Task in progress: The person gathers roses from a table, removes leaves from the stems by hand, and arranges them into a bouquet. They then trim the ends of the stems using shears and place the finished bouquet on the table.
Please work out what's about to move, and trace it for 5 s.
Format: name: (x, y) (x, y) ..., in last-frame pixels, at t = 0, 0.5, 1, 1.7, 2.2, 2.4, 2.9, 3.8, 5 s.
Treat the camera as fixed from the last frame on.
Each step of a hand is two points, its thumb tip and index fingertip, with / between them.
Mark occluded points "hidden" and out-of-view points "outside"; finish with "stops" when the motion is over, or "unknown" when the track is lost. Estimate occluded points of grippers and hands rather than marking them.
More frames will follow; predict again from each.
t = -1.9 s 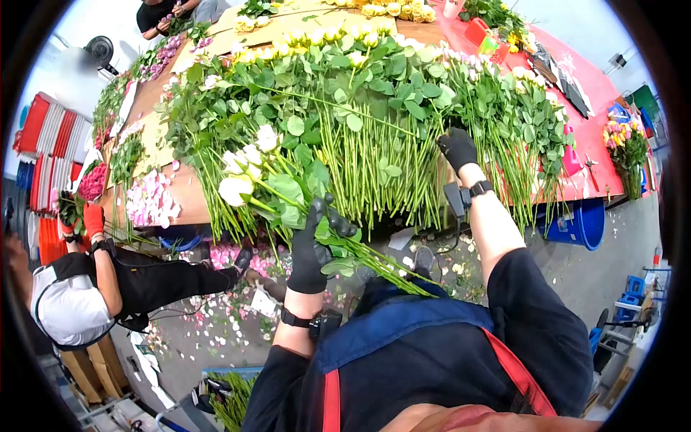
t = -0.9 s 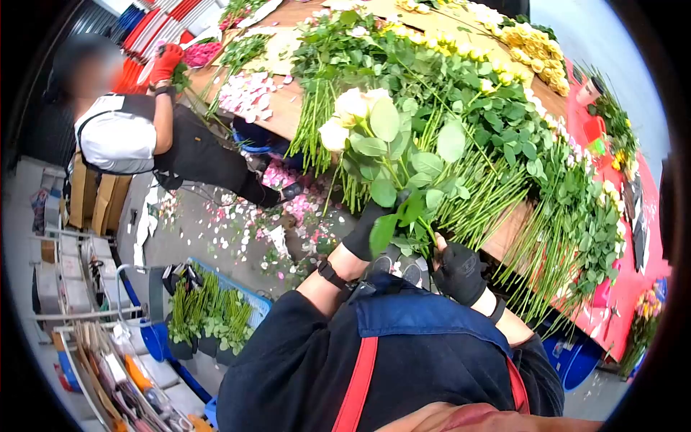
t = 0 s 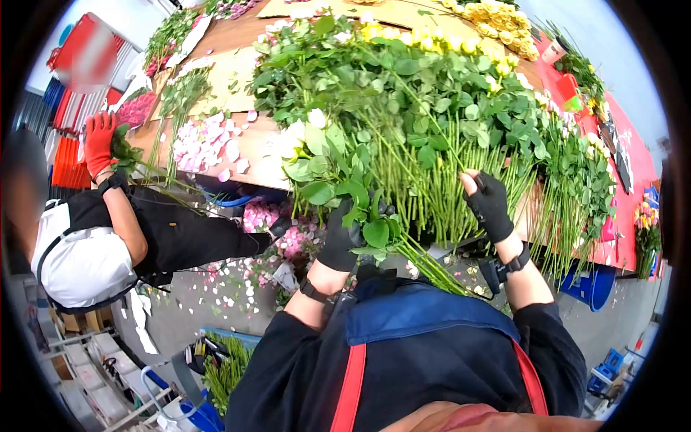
bouquet of cream and yellow roses: (351, 205) (302, 209) (330, 194) (345, 187) (335, 197) (332, 198) (335, 198) (502, 256) (612, 259)
pale pink rose stem: (408, 103) (371, 109) (395, 121) hidden hidden hidden hidden hidden hidden
left hand: (349, 193)/(370, 192) (295, 200)/(319, 190) (315, 183)/(329, 173) (333, 186)/(358, 179) (322, 195)/(349, 181) (313, 192)/(348, 179) (316, 190)/(338, 179) (492, 244)/(503, 239) (613, 275)/(615, 264)
right hand: (463, 178)/(466, 175) (394, 162)/(406, 157) (460, 229)/(463, 222) (435, 280)/(438, 272) (431, 289)/(432, 276) (425, 287)/(433, 277) (450, 138)/(461, 141) (521, 308)/(520, 303) (593, 298)/(598, 290)

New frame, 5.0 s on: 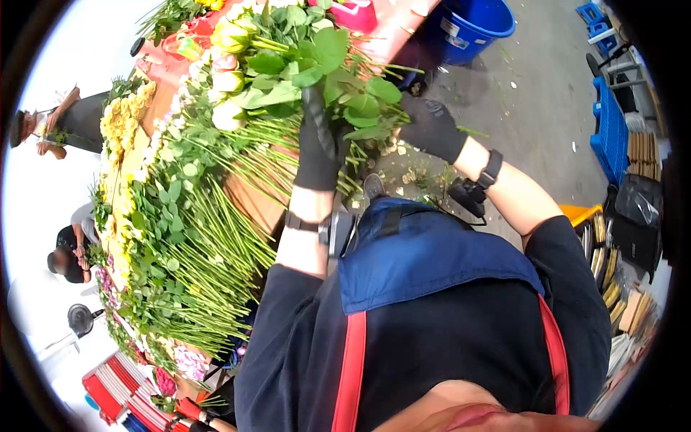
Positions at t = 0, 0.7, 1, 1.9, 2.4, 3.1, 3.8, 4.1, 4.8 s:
bouquet of cream and yellow roses: (318, 86) (341, 49) (350, 15) (347, 31) (388, 23) outside outside outside outside
left hand: (336, 102)/(327, 82) (368, 24)/(365, 27) outside/(373, 5) (373, 5)/(360, 6) outside/(401, 2) outside (371, 10)/outside (372, 58)/(348, 48) (367, 151)/(344, 149)
right hand: (397, 130)/(395, 105) outside outside outside/(395, 2) outside outside outside outside outside

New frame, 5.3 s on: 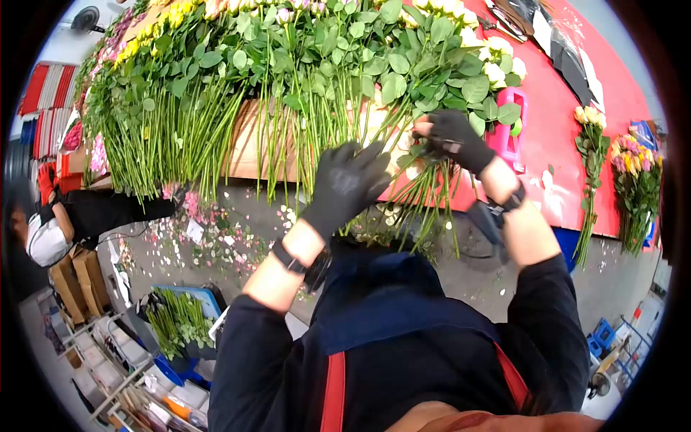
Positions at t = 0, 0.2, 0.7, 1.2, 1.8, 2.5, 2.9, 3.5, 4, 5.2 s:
bouquet of white, pink and yellow roses: (445, 113) (434, 98) (448, 87) (406, 63) (322, 156) (253, 201) (196, 191) (173, 173) (167, 166) (139, 186)
left hand: (386, 180)/(385, 159) (357, 167)/(346, 153) (332, 166)/(332, 153) (316, 136)/(339, 107) (316, 204)/(323, 196) (242, 191)/(260, 178) (178, 187)/(202, 178) (162, 181)/(172, 168) (148, 164)/(160, 157) (122, 193)/(131, 184)
right hand: (420, 133)/(423, 133) (390, 115)/(410, 124) (400, 115)/(410, 124) (403, 180)/(419, 172) (365, 222)/(368, 210) (280, 249)/(287, 243) (264, 108)/(282, 108) (192, 149)/(198, 152) (170, 214)/(175, 211) (141, 213)/(141, 208)

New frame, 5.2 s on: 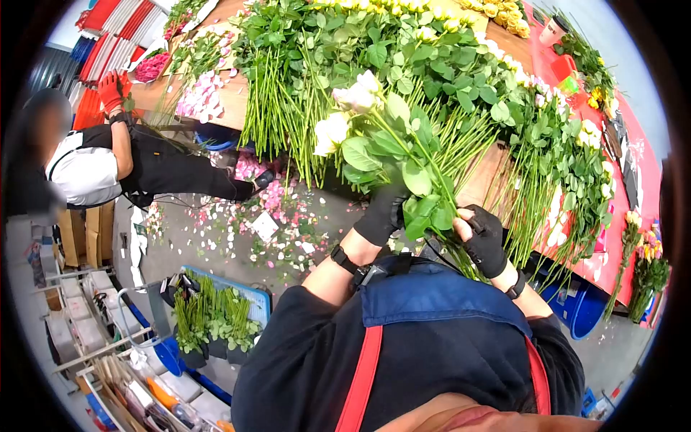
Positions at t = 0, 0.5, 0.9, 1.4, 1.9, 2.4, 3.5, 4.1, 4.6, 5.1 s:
bouquet of white, pink and yellow roses: (405, 178) (410, 189) (392, 220) (318, 168) (318, 147) (333, 143) (273, 160) (268, 167) (283, 160) (320, 142)
pair of yellow roses: hidden hidden hidden hidden hidden hidden (415, 72) (427, 66) (431, 69) (358, 140)
left hand: (418, 182)/(431, 178) (426, 191)/(440, 186) (400, 206)/(409, 214) (330, 159)/(330, 178) (333, 139)/(331, 154) (351, 146)/(366, 156) (279, 161)/(291, 154) (271, 166)/(282, 160) (291, 165)/(302, 160) (327, 144)/(347, 147)
right hand: (457, 222)/(456, 216) (458, 242)/(458, 231) (462, 119)/(469, 127) (465, 119)/(471, 121) (492, 158)/(496, 159) (458, 185)/(460, 183) (381, 93)/(397, 100) (409, 78)/(426, 85) (424, 101)/(425, 103) (375, 185)/(377, 183)

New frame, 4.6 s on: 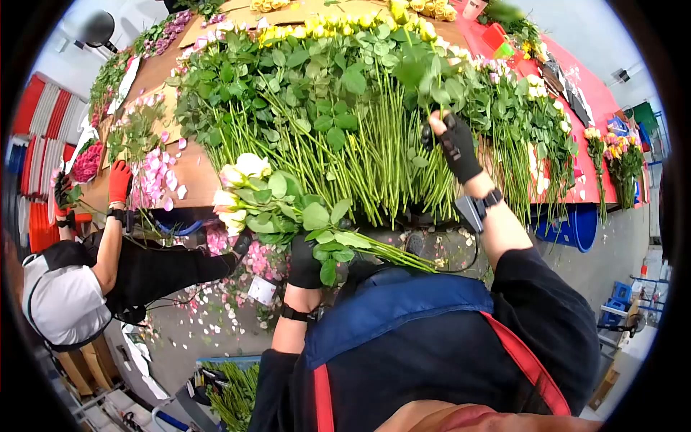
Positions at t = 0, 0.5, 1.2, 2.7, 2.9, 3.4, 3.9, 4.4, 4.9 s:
bouquet of white, pink and yellow roses: (304, 225) (357, 193) (360, 206) (362, 204) (355, 202) (305, 210) (290, 217) (301, 204) (290, 213)
pair of yellow roses: (430, 86) (384, 176) (499, 174) (507, 176) (498, 147) (435, 103) (438, 101) hidden hidden
long-stemmed yellow roses: hidden hidden hidden hidden hidden hidden (389, 72) (425, 51) (310, 180)
left hand: (317, 226)/(324, 216) (368, 193)/(385, 188) (352, 197)/(366, 189) (373, 203)/(383, 200) (360, 201)/(371, 199) (317, 214)/(326, 212) (301, 224)/(309, 213) (313, 202)/(326, 188) (297, 216)/(311, 203)
right hand: (434, 120)/(431, 120) (418, 214)/(414, 211) (502, 197)/(501, 201) (511, 208)/(511, 205) (499, 179)/(497, 178) (415, 104)/(422, 102) (390, 93)/(399, 97) (437, 118)/(422, 110) (363, 219)/(358, 214)

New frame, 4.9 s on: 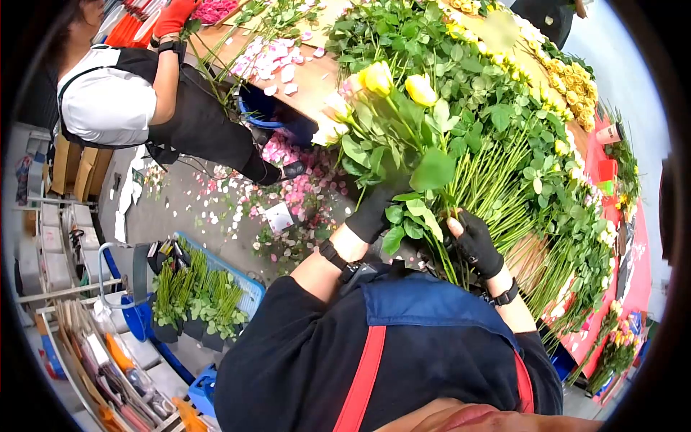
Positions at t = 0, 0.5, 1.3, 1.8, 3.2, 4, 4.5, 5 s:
bouquet of white, pink and yellow roses: (399, 173) (380, 157) (318, 162) (348, 155) (381, 174) (434, 208) (485, 250) (533, 257)
single leafy rose stem: hidden hidden hidden hidden (537, 202) (605, 168) (596, 161) hidden
left hand: (409, 180)/(423, 179) (382, 170)/(401, 170) (331, 175)/(342, 162) (357, 162)/(371, 158) (377, 179)/(394, 175) (435, 214)/(443, 214) (489, 259)/(490, 251) (548, 280)/(550, 272)
right hand: (450, 223)/(445, 216) (413, 202)/(414, 195) (404, 75)/(407, 81) (459, 172)/(458, 172) (531, 207)/(518, 216) (602, 201)/(604, 199) (604, 196)/(607, 189) (507, 308)/(514, 295)

